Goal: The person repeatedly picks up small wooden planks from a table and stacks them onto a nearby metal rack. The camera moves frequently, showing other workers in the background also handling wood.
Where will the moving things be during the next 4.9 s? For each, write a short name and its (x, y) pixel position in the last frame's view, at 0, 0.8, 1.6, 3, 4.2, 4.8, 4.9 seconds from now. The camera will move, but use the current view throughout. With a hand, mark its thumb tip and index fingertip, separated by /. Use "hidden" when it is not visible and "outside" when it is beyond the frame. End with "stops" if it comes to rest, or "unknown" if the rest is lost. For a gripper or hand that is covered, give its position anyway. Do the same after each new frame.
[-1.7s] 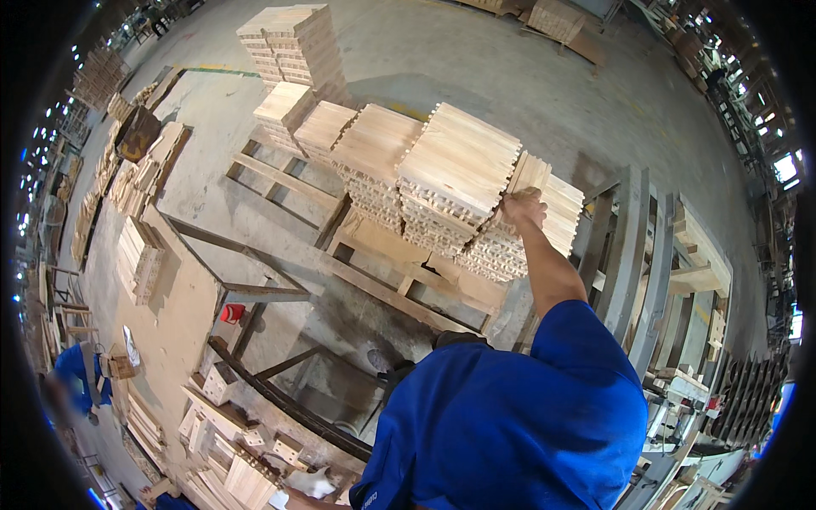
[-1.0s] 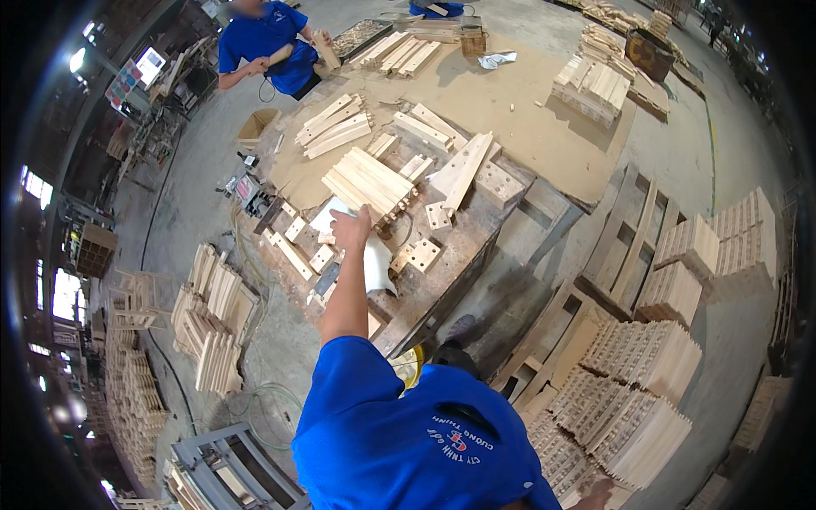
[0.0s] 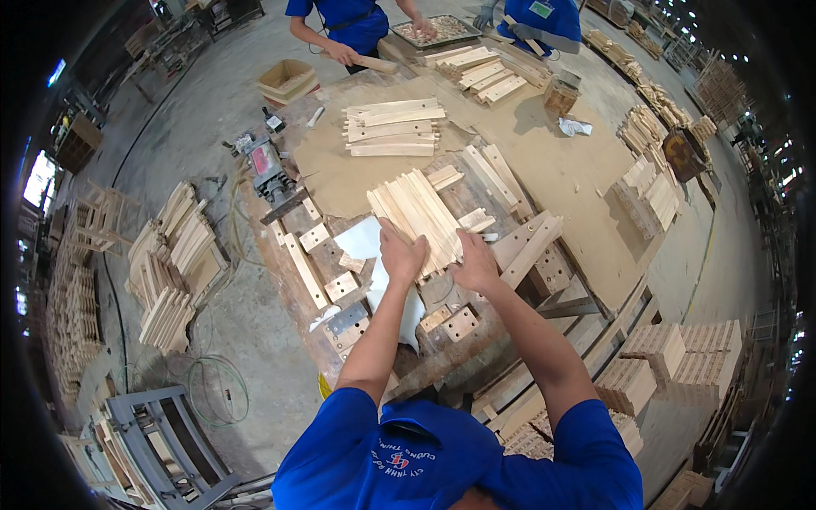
bundle of light wooden planks: (416, 219) (415, 206) (411, 225) outside outside stops
left hand: (422, 237)/(376, 217) (428, 237)/(382, 213) (413, 237)/(369, 222) outside/(575, 508) outside outside outside
right hand: (451, 265)/(462, 229) (446, 250)/(466, 215) (431, 272)/(457, 233) outside outside stops

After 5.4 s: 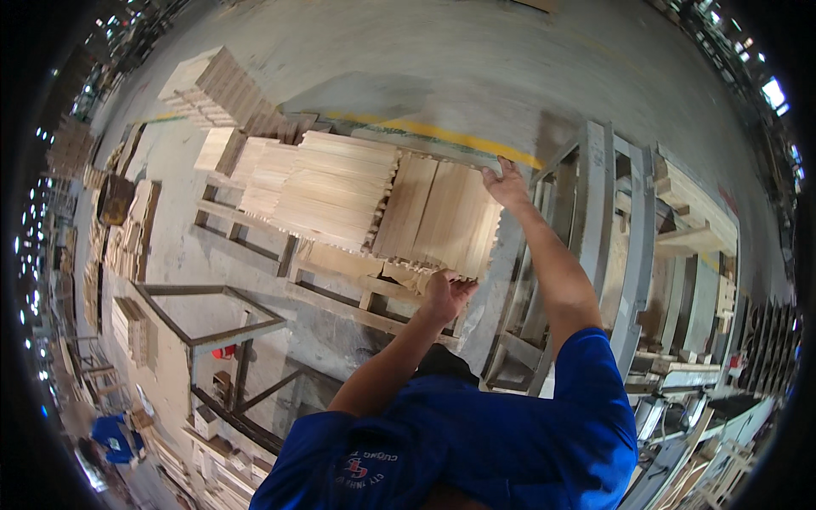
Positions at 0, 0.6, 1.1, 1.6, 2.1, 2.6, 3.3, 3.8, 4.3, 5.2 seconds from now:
left hand: (460, 270)/(468, 269) (466, 271)/(470, 265) (391, 254)/(391, 251) (392, 242)/(396, 244) (401, 237)/(422, 236) (371, 353)/(376, 356) (420, 458)/(430, 455) (437, 460)/(436, 458) (410, 488)/(413, 482) outside
right hand: (484, 168)/(499, 155) (477, 171)/(484, 160) (416, 146)/(424, 135) (401, 148)/(406, 147) (405, 158)/(419, 133) (448, 236)/(446, 221) (439, 348)/(445, 346) (445, 360)/(449, 361) (428, 389)/(431, 391) (422, 452)/(427, 450)

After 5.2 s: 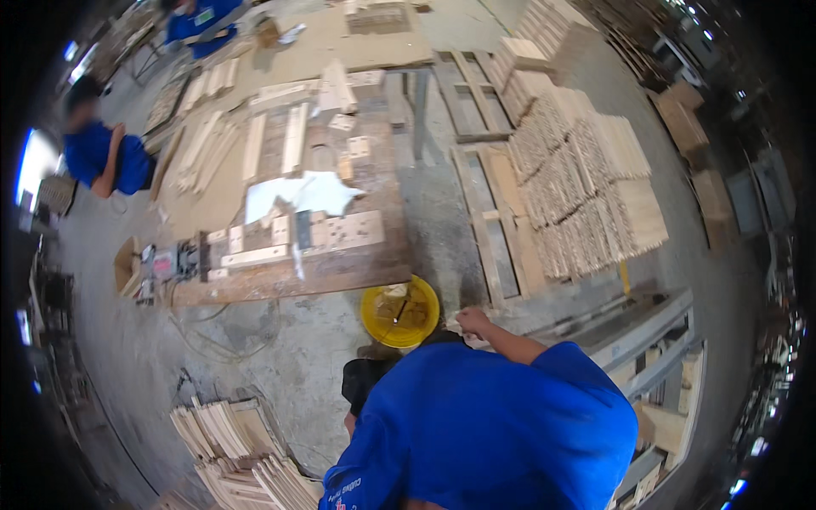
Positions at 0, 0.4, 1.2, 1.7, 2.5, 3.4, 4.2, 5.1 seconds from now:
single drilled wooden plank: hidden hidden (197, 143) (197, 143) (200, 138) (220, 173) (219, 209) hidden
left hand: (368, 401)/(362, 404) (301, 410)/(304, 412) (270, 396)/(276, 397) (185, 316)/(192, 317) (213, 161)/(200, 139) (234, 222)/(218, 193) (229, 204)/(236, 205) (259, 309)/(267, 306)
right hand: (453, 315)/(454, 320) (400, 332)/(405, 334) unknown

